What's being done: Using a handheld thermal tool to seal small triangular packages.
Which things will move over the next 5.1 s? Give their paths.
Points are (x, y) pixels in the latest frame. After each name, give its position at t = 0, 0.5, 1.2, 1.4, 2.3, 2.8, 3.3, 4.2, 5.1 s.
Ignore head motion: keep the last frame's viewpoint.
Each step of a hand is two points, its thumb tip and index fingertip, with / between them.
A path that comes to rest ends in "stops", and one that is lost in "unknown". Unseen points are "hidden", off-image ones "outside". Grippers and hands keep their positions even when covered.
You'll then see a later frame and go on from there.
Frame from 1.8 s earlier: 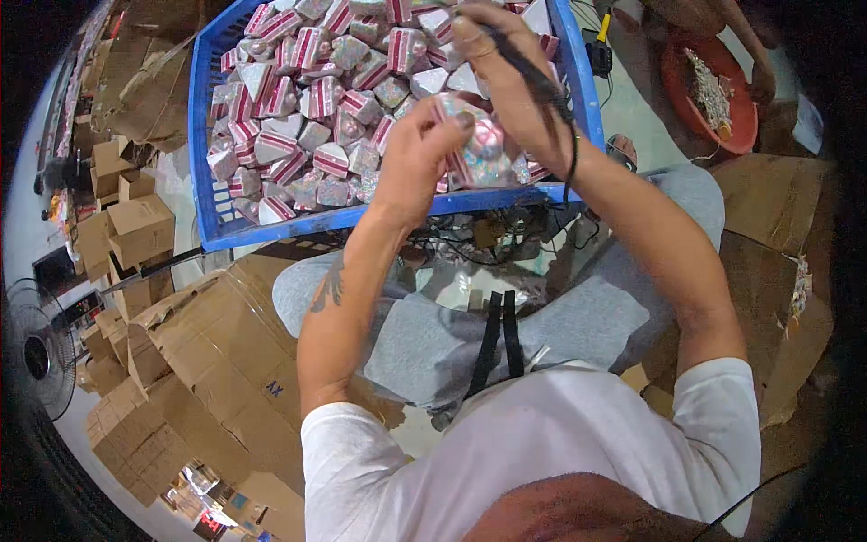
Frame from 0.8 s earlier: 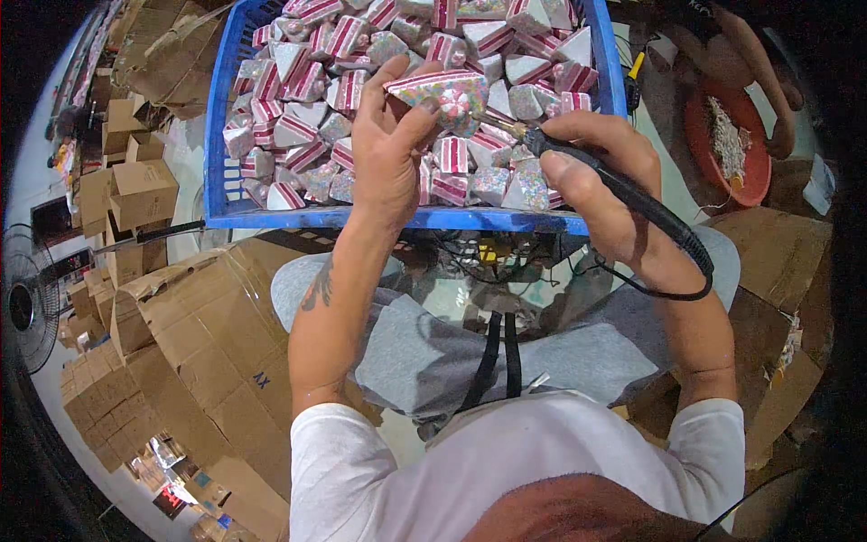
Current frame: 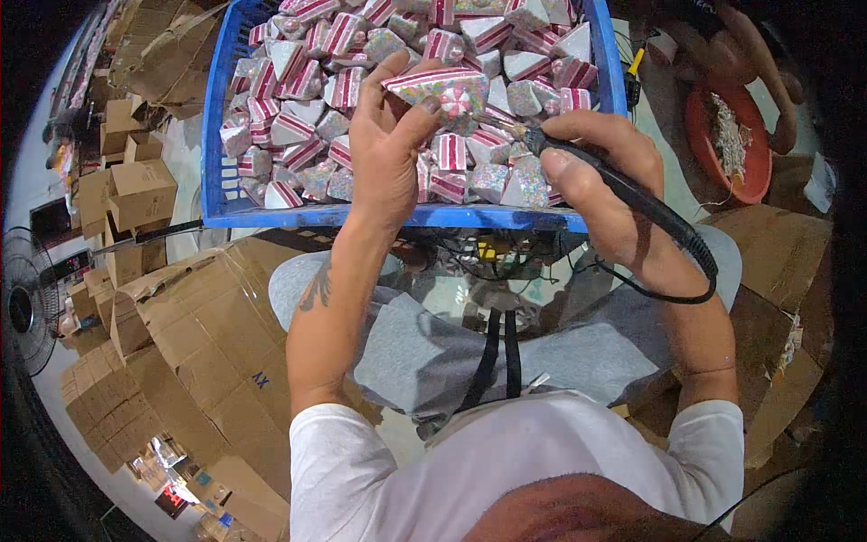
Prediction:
black corded thermal sealing tool: (593, 168) (594, 170) (608, 169) (608, 162) (631, 111) (522, 108) (554, 100) (596, 102) (588, 157)
pink-striped triangular package: hidden hidden hidden hidden hidden (460, 123) (482, 100) (444, 80) (437, 78)
left hand: (434, 102)/(409, 60) (440, 107)/(412, 61) (434, 101)/(420, 66) (421, 103)/(408, 68) (464, 159)/(438, 137) (434, 70)/(482, 81) (524, 124)/(495, 92) (432, 75)/(432, 79) (432, 75)/(418, 76)
right hand: (552, 167)/(552, 129) (551, 165)/(548, 127) (569, 163)/(569, 128) (567, 150)/(567, 118) (600, 84)/(581, 64) (479, 143)/(487, 72) (499, 78)/(516, 61) (558, 103)/(555, 56) (540, 153)/(541, 118)

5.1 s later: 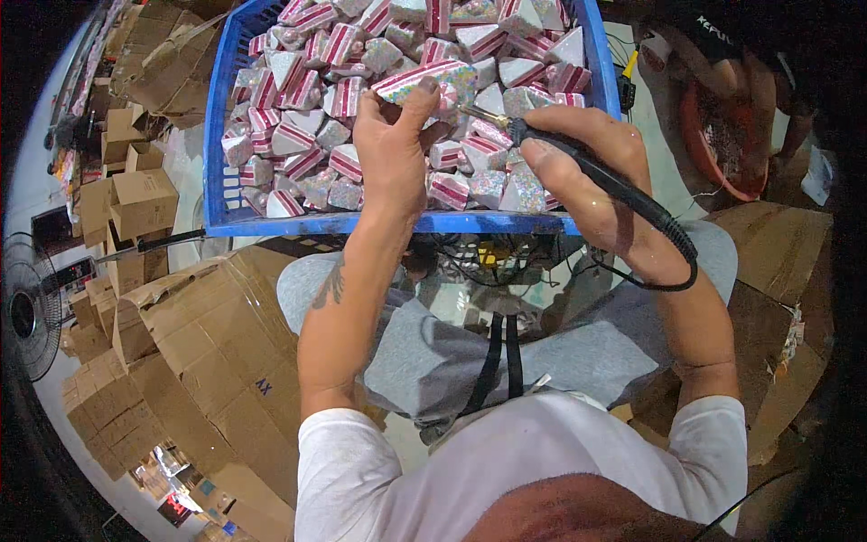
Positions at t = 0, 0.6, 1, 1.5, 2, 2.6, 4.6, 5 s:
black corded thermal sealing tool: (580, 160) (579, 159) (578, 158) (605, 154) (596, 159) (668, 110) (591, 40) (586, 167)
pink-striped triangular package: (433, 87) (434, 88) (436, 89) (442, 95) (448, 94) (143, 459) hidden hidden
pink-striped triangular package: hidden hidden hidden hidden hidden hidden (418, 78) (435, 106)
left hand: (428, 84)/(415, 85) (431, 86)/(412, 87) (437, 89)/(415, 87) (431, 86)/(427, 95) (440, 86)/(432, 94) (129, 419)/(109, 437) (465, 97)/(473, 93) (420, 102)/(425, 86)
right hand: (533, 158)/(534, 124) (533, 156)/(534, 125) (529, 151)/(533, 127) (559, 151)/(560, 118) (546, 151)/(548, 124) (662, 90)/(631, 64) (608, 40)/(579, 21) (549, 168)/(549, 128)

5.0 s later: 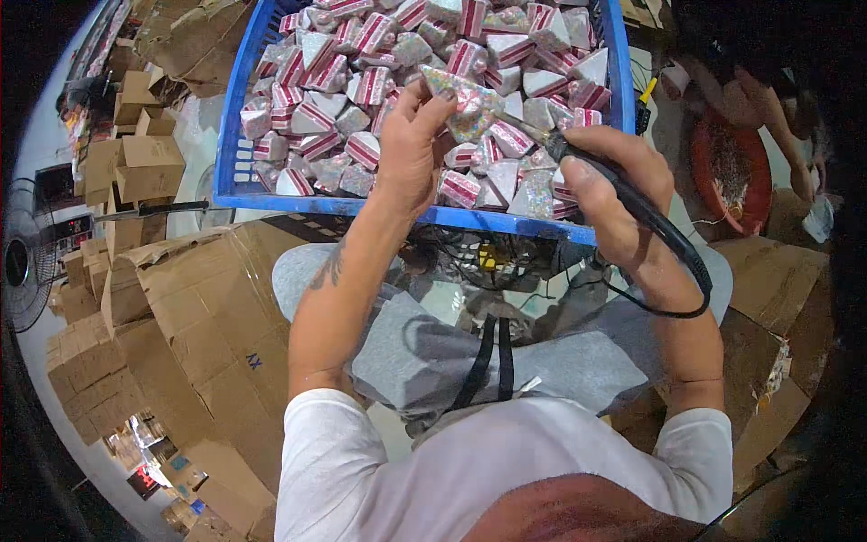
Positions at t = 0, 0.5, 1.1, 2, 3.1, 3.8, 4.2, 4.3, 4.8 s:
black corded thermal sealing tool: (603, 173) (602, 174) (600, 174) (627, 175) (684, 103) (697, 106) (638, 153) (621, 169) (597, 181)
pink-striped triangular package: (463, 103) (471, 99) (471, 101) (475, 103) (112, 285) hidden hidden hidden hidden
pink-striped triangular package: (565, 184) (565, 184) (565, 184) (565, 184) (565, 184) (565, 189) (459, 96) (471, 102) (464, 98)
left hand: (451, 97)/(455, 83) (461, 98)/(459, 81) (465, 102)/(456, 84) (471, 102)/(464, 82) (136, 292)/(120, 276) (571, 183)/(577, 161) (426, 86)/(452, 59) (440, 95)/(457, 65) (450, 98)/(446, 63)
right hand: (569, 170)/(572, 134) (559, 169)/(560, 137) (560, 167)/(561, 136) (592, 164)/(592, 140) (692, 103)/(671, 76) (698, 73)/(682, 70) (609, 133)/(596, 107) (588, 163)/(585, 129) (561, 186)/(564, 134)

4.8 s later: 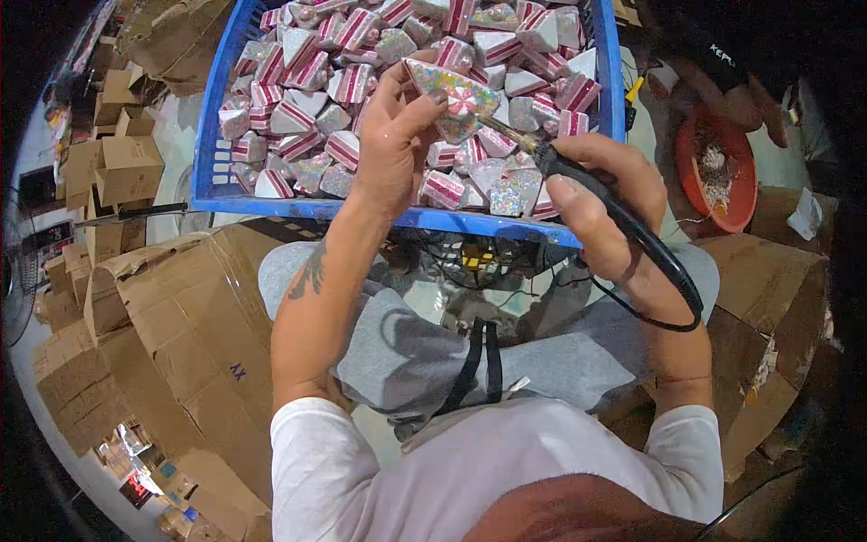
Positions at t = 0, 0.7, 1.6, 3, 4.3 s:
black corded thermal sealing tool: (593, 190) (595, 190) (592, 188) (681, 140) (596, 188)
pink-striped triangular package: (515, 194) (515, 194) (515, 194) (515, 194) (469, 115)
left hand: (440, 98)/(435, 61) (451, 98)/(443, 59) (462, 107)/(447, 59) (486, 174)/(509, 170) (433, 90)/(445, 69)
right hand: (556, 194)/(560, 140) (563, 190)/(562, 146) (555, 188)/(556, 145) (656, 90)/(635, 81) (556, 190)/(562, 149)

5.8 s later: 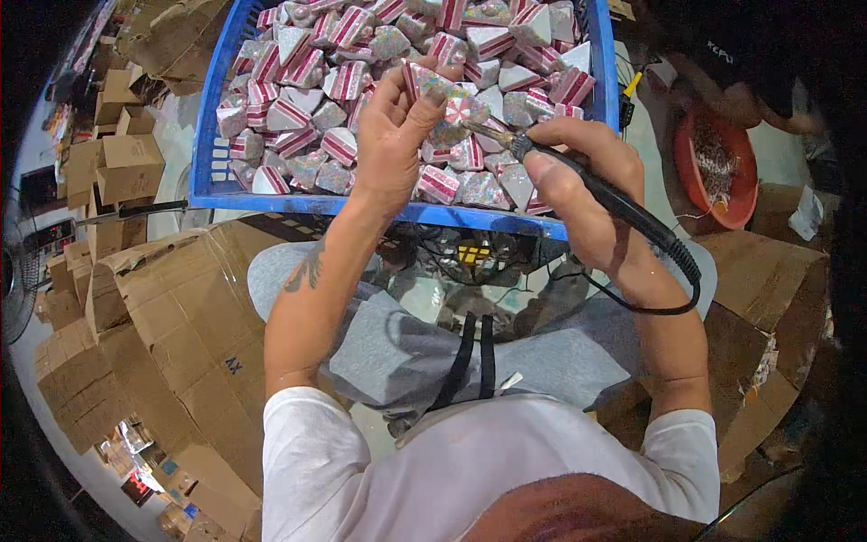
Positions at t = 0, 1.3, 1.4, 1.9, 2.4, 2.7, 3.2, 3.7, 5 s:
black corded thermal sealing tool: (576, 176) (691, 141) (694, 140) (693, 141) (645, 145) (609, 165) (586, 167) (579, 167) (588, 175)
pink-striped triangular package: (447, 103) (74, 408) (121, 452) hidden hidden hidden hidden hidden hidden
pink-striped triangular package: (481, 190) (481, 190) (481, 190) (461, 139) (435, 83) (445, 97) stops
left hand: (437, 88)/(437, 66) (80, 371)/(67, 388) (97, 357)/(66, 373) (487, 204)/(480, 173) (407, 65)/(429, 70) (439, 87)/(437, 88) (442, 87)/(436, 75) (444, 87)/(434, 74) (451, 87)/(435, 73)
right hand: (536, 170)/(540, 139) (671, 120)/(657, 82) (674, 91)/(641, 81) (660, 81)/(636, 78) (616, 122)/(601, 102) (573, 156)/(569, 126) (545, 162)/(549, 128) stops

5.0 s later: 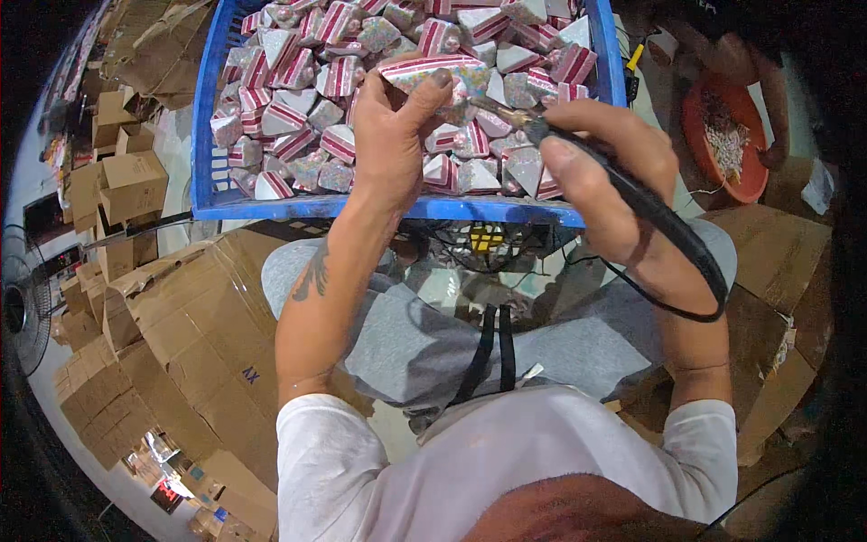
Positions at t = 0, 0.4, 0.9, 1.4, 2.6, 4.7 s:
black corded thermal sealing tool: (599, 163) (595, 159) (643, 112) (678, 98) (574, 66) (599, 168)
pink-striped triangular package: (442, 83) (441, 80) (376, 105) hidden hidden hidden
pink-striped triangular package: hidden hidden hidden hidden (504, 115) (454, 86)
left hand: (442, 75)/(425, 61) (441, 74)/(427, 62) (373, 86)/(371, 83) (255, 158)/(208, 133) (486, 84)/(492, 72) (456, 95)/(423, 76)
right hand: (551, 158)/(547, 116) (555, 151)/(550, 111) (613, 90)/(595, 69) (661, 73)/(636, 55) (572, 43)/(555, 20) (555, 163)/(552, 121)

